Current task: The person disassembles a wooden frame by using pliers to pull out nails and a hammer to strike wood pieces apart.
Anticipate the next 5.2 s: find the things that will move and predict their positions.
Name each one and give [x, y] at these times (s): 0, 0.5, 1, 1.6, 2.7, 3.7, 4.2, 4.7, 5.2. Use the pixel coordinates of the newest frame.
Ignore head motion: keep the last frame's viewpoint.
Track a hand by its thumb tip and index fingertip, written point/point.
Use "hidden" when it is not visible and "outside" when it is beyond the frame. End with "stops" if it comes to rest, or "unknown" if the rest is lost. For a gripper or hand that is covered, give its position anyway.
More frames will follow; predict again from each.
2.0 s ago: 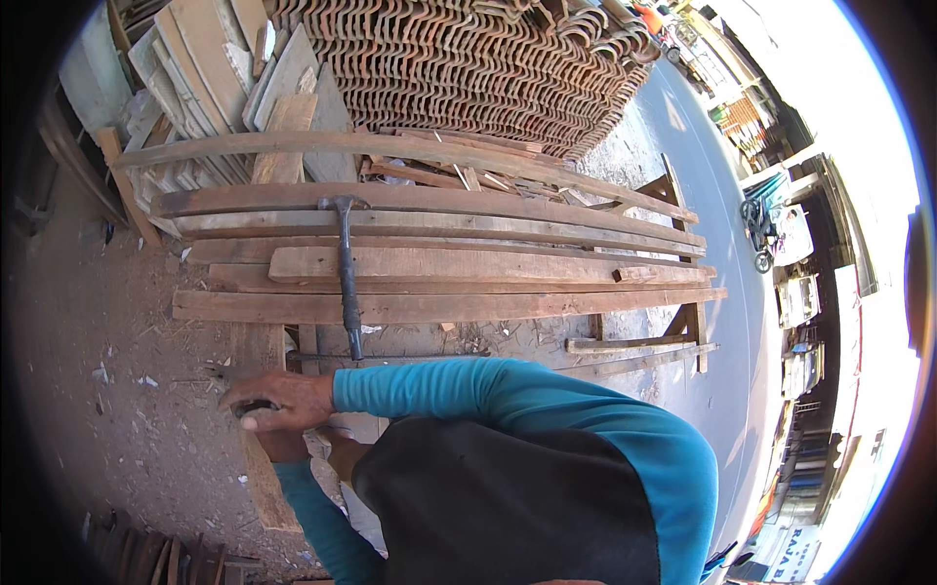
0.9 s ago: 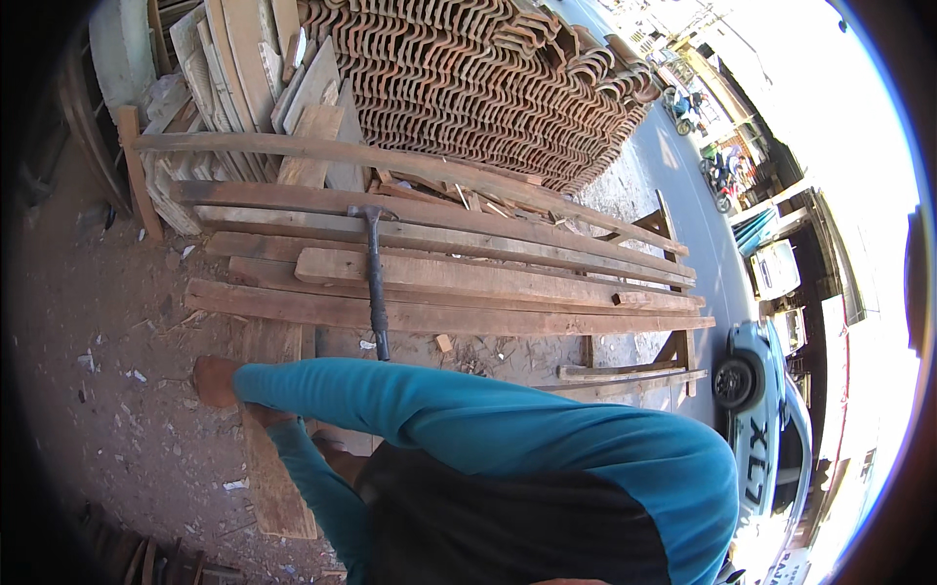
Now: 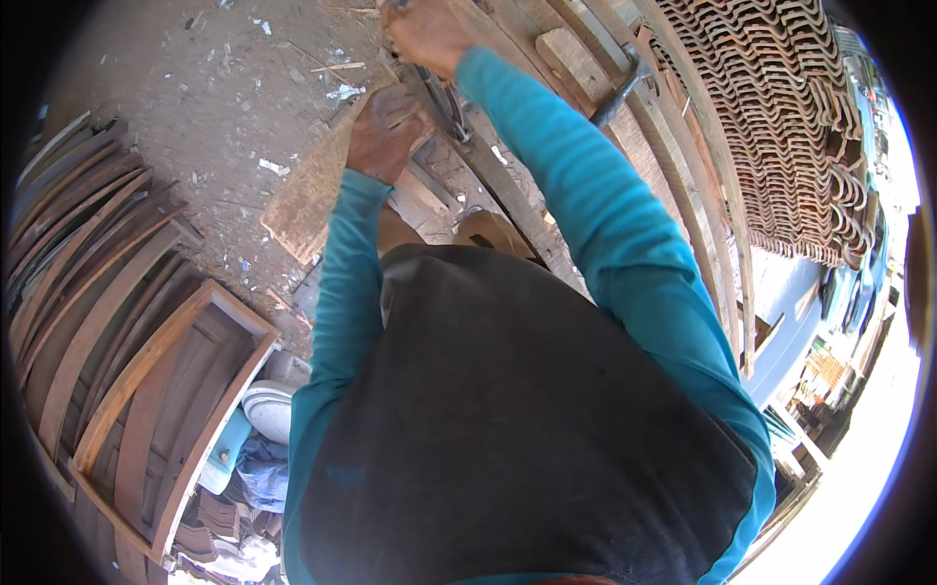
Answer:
black metal pincer pliers: [436, 91] [540, 102] [560, 319] [607, 344] [602, 271] [586, 290] [567, 298] [550, 243] [527, 212]
long weathered gray wooden beam: [527, 219] [527, 219] [527, 219] [527, 219] [527, 219] [556, 289] [566, 321] [566, 317] [546, 287]
left hand: [419, 115]/[407, 91] [467, 194]/[471, 175] [493, 286]/[485, 279] [489, 250]/[485, 234] [505, 277]/[497, 263] [505, 195]/[484, 189] [545, 267]/[512, 226] [564, 225]/[532, 194] [529, 207]/[506, 194]
right hand: outside/[396, 18] [616, 24]/[577, 30] [644, 350]/[622, 312] [656, 381]/[652, 342] [631, 271]/[616, 227] [610, 281]/[584, 246] [581, 280]/[561, 264] [514, 230]/[514, 226] [454, 144]/[467, 164]

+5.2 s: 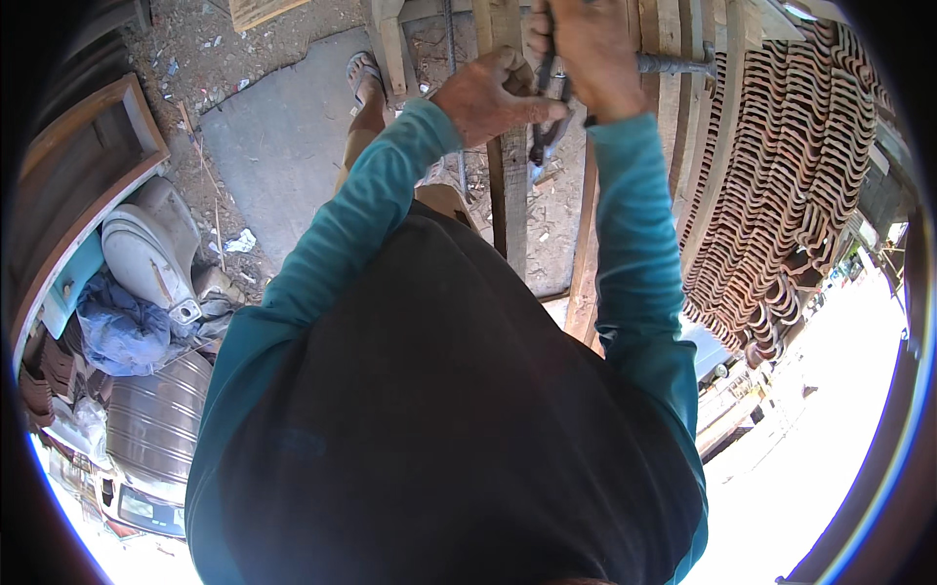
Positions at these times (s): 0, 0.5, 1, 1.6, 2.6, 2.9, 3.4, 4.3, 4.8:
black metal pincer pliers: [550, 95] [627, 297] [578, 375] [562, 367] [563, 343] [548, 342] [561, 232] [549, 359] [546, 359]
long weathered gray wooden beam: [509, 197] [509, 197] [525, 306] [537, 381] [537, 381] [533, 381] [520, 313] [512, 354] [512, 354]
left hand: [546, 98]/[520, 76] [517, 250]/[516, 221] [473, 268]/[519, 253] [470, 285]/[487, 250] [546, 290]/[553, 271] [543, 302]/[562, 270] [536, 251]/[540, 222] [541, 349]/[550, 334] [541, 342]/[546, 325]
right hand: outside/[518, 8] [699, 280]/[666, 269] [620, 407]/[608, 378] [598, 396]/[601, 369] [589, 348]/[580, 317] [585, 335]/[563, 318] [556, 222]/[562, 208] [563, 384]/[581, 364] [568, 384]/[577, 365]

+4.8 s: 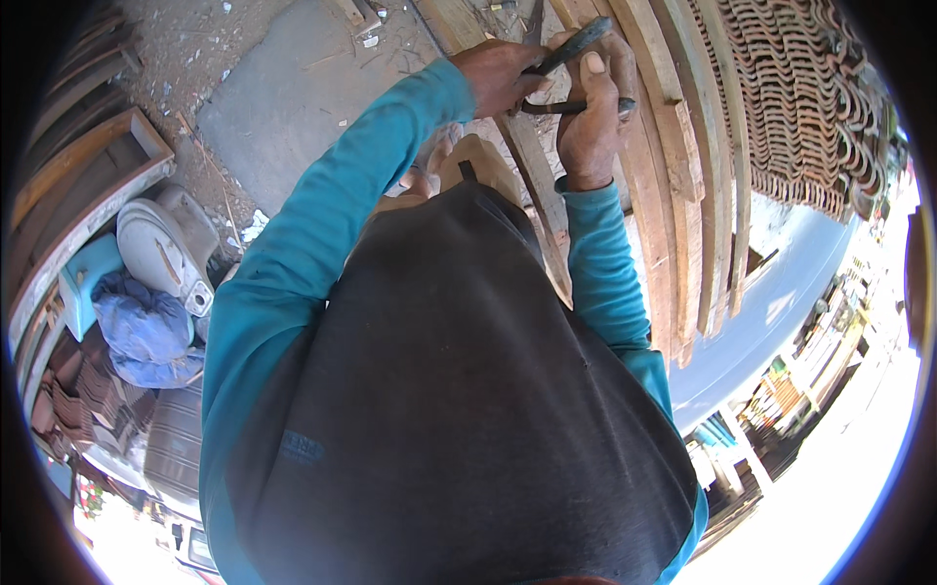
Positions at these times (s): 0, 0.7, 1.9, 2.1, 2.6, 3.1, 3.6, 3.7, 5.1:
black metal pincer pliers: [556, 83] [543, 66] [569, 94] [559, 97] [550, 95] [535, 73] [523, 69] [522, 76] [618, 290]
long weathered gray wooden beam: [520, 139] [508, 108] [520, 110] [516, 111] [515, 111] [523, 110] [522, 127] [509, 118] [503, 152]
left hand: [543, 80]/[543, 63] outside outside outside outside outside [476, 7]/[476, 6] [456, 1]/outside outside
right hand: [596, 61]/[589, 32] [568, 1]/[556, 29] [624, 56]/[608, 30] [620, 62]/[605, 26] [628, 69]/[583, 53] outside/[554, 24] [484, 7]/[502, 24] outside/[490, 5] [642, 307]/[651, 284]

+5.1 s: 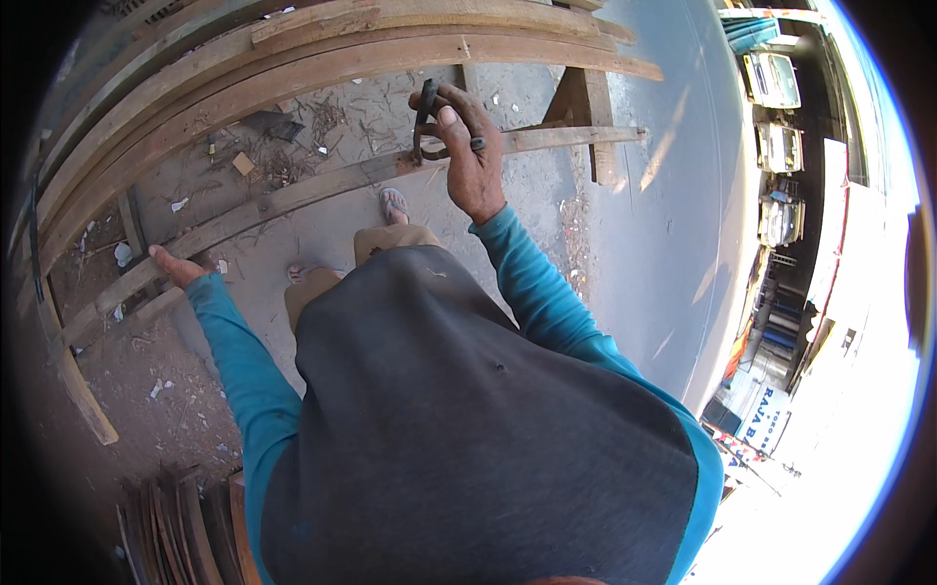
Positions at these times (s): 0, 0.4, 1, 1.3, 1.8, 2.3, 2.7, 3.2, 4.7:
black metal pincer pliers: [430, 135] [444, 134] [430, 146] [423, 149] [420, 143] [382, 153] [364, 164] [322, 135] [398, 122]
long weathered gray wooden beam: [315, 189] [299, 194] [303, 182] [296, 183] [300, 184] [306, 178] [314, 178] [323, 193] [340, 163]
left hand: [151, 247]/[157, 235] [153, 246]/[151, 257] [149, 250]/[166, 264] [149, 247]/[151, 273] [153, 244]/[154, 259] [169, 229]/[170, 226] [169, 225]/[172, 221] [176, 254]/[181, 251] [150, 239]/[148, 236]
right hand: [454, 111]/[445, 85] [489, 105]/[452, 83] [468, 117]/[418, 92] [452, 110]/[402, 99] [436, 100]/[399, 92] [364, 92]/[365, 116] [334, 122]/[344, 132] [283, 150]/[304, 148] [376, 63]/[345, 66]

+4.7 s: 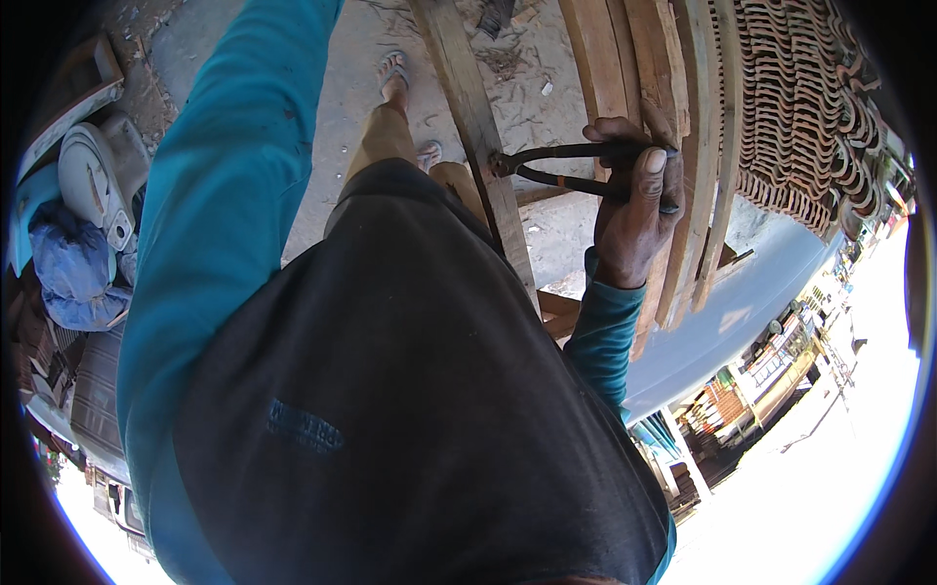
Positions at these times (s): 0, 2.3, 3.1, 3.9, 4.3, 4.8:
black metal pincer pliers: [574, 167] [501, 86] [563, 194] [545, 110] [543, 62] [586, 121]
long weathered gray wooden beam: [460, 80] [436, 55] [456, 74] [419, 33] [421, 23] [431, 62]
right hand: [664, 149]/[642, 103] [497, 27]/[502, 52] [618, 229]/[616, 169] [515, 84]/[510, 93] [507, 30]/[504, 57] [642, 85]/[599, 93]

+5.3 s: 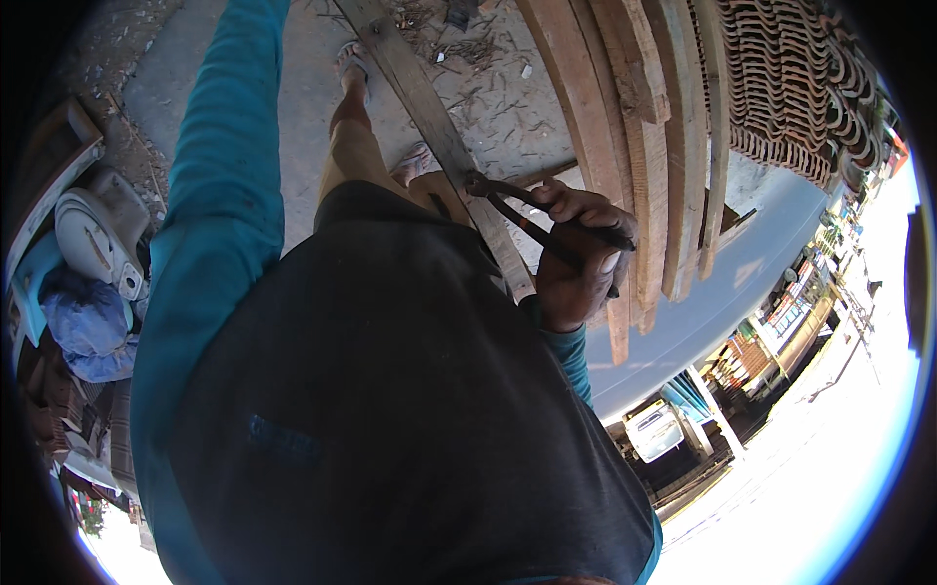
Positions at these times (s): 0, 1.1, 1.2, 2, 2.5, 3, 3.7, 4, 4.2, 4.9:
black metal pincer pliers: [542, 222] [534, 232] [539, 212] [532, 90] [669, 338] [566, 389] [608, 433] [595, 395] [590, 383] [586, 385]
long weathered gray wooden beam: [406, 76] [389, 79] [392, 81] [390, 78] [397, 118] [432, 114] [456, 136] [432, 124] [420, 127] [466, 172]
left hand: outside outside outside outside [339, 78]/[334, 70] [479, 189]/[459, 152] [474, 147]/[463, 127] [441, 120]/[423, 100] [426, 122]/[418, 102] [452, 123]/[438, 104]
right hand: [618, 257]/[594, 206] [573, 278]/[561, 224] [594, 244]/[565, 195] [557, 0]/[526, 37] [706, 387]/[725, 332] [587, 422]/[606, 389] [612, 458]/[633, 441] [607, 417]/[622, 381] [603, 404]/[615, 362] [612, 402]/[599, 378]

